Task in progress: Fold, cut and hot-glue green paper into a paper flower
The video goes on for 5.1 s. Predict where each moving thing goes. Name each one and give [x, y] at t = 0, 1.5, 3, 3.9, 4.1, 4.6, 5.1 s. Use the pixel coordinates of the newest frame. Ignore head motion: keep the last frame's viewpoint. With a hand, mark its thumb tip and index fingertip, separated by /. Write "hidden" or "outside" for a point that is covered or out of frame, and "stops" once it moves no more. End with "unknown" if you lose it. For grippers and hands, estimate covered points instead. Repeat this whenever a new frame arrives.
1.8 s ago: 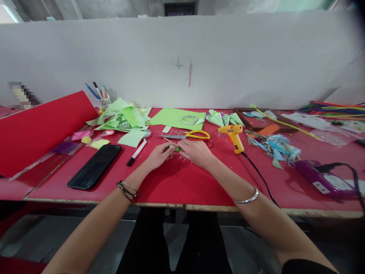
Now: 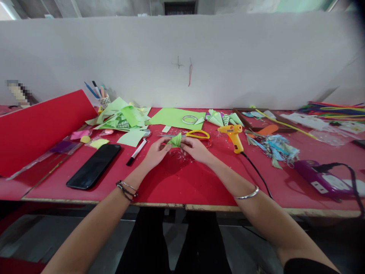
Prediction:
small folded green paper flower: [176, 141] [178, 144] [174, 149] [176, 148] stops
left hand: [172, 144]/[173, 141] [174, 144]/[175, 141] [173, 145]/[174, 148] [175, 147]/[174, 155] [175, 147]/[174, 156] [175, 149]/[176, 154] [175, 148]/[177, 151]
right hand: [181, 145]/[179, 147] [182, 141]/[183, 140] [180, 144]/[180, 144] [187, 135]/[186, 136] [181, 140]/[181, 140] [180, 142]/[177, 144] [184, 140]/[180, 142]

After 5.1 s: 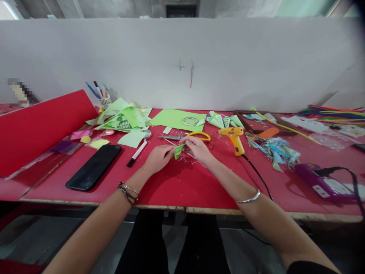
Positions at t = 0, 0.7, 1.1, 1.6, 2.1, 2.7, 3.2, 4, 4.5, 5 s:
small folded green paper flower: [179, 151] [176, 149] [178, 142] [175, 149] [176, 142] [175, 147] [174, 149] [175, 149] [175, 148] [174, 145]
left hand: [176, 150]/[178, 152] [175, 146]/[173, 154] [172, 141]/[169, 148] [176, 145]/[176, 145] [171, 143]/[171, 144] [171, 143]/[173, 149] [175, 147]/[176, 153] [173, 147]/[173, 155] [172, 146]/[173, 152] [170, 147]/[171, 148]
right hand: [185, 142]/[181, 143] [183, 142]/[180, 142] [186, 139]/[185, 141] [182, 144]/[181, 143] [184, 142]/[186, 142] [183, 144]/[183, 144] [183, 144]/[182, 146] [182, 149]/[184, 148] [181, 146]/[185, 148] [186, 138]/[188, 138]

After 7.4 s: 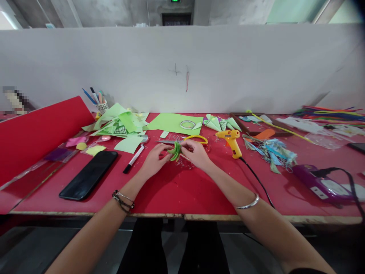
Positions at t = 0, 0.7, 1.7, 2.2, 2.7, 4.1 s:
small folded green paper flower: [176, 151] [180, 151] [179, 154] [179, 156] [179, 159] [177, 152]
left hand: [172, 154]/[174, 150] [173, 155]/[174, 157] [175, 158]/[173, 168] [175, 159]/[177, 160] [172, 154]/[173, 156] [165, 153]/[173, 149]
right hand: [181, 148]/[178, 148] [184, 144]/[181, 146] [182, 148]/[178, 148] [179, 151]/[175, 151] [178, 153]/[176, 156] [184, 151]/[181, 149]

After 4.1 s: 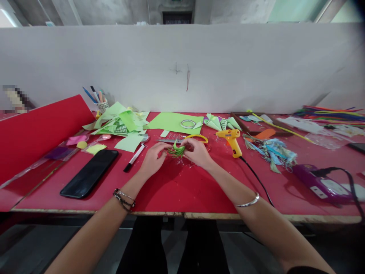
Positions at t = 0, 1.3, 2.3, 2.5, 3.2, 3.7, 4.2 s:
left hand: [165, 152]/[173, 148] [173, 160]/[175, 160] [174, 158]/[174, 155] [173, 158]/[173, 148] [173, 158]/[173, 142] [173, 158]/[172, 141] [172, 154]/[169, 140]
right hand: [184, 151]/[181, 148] [183, 149]/[177, 150] [183, 150]/[176, 149] [182, 151]/[175, 149] [177, 160]/[173, 142] [177, 156]/[174, 144] [177, 155]/[175, 142]

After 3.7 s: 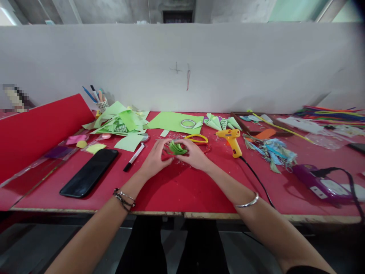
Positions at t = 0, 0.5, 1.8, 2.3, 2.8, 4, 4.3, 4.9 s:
small folded green paper flower: [177, 149] [176, 148] [172, 156] stops
pale green fan-shaped paper: [129, 142] [129, 142] [129, 142] [129, 142] [131, 138] [164, 174] [170, 179] [174, 176]
left hand: [173, 157]/[172, 141] [172, 154]/[169, 139] [156, 143]/[158, 151] [153, 139]/[150, 143] [140, 144]/[128, 139] [156, 167]/[159, 170] [162, 168]/[165, 170] [171, 174]/[179, 172]
right hand: [177, 156]/[174, 144] [177, 154]/[175, 142] [173, 161]/[173, 148] [174, 159]/[171, 149] [176, 155]/[174, 145] [181, 163]/[169, 155] [180, 185]/[172, 180] [182, 170]/[186, 176]

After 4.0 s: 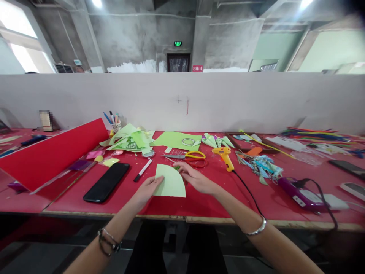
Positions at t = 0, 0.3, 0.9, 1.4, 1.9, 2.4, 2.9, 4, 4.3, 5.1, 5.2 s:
pale green fan-shaped paper: [170, 182] [175, 185] [179, 183] [182, 177] [183, 177] [186, 179] [181, 182] [186, 181] [182, 173] [184, 180] [183, 181]
left hand: [164, 176]/[166, 180] [169, 177]/[170, 180] [176, 181]/[182, 181] [177, 183]/[179, 180] [181, 186]/[178, 173] [183, 186]/[184, 176] [190, 185]/[190, 178] [176, 183]/[177, 183] [175, 178]/[176, 190] [181, 188]/[182, 203] [181, 190]/[183, 204]
right hand: [183, 173]/[174, 167] [183, 190]/[177, 186] [185, 178]/[187, 184] [186, 176]/[190, 182] [186, 176]/[186, 182] [193, 173]/[191, 180] [190, 178]/[187, 180] [191, 178]/[189, 185] [190, 194]/[186, 182] [193, 186]/[192, 188] [193, 185]/[193, 188]

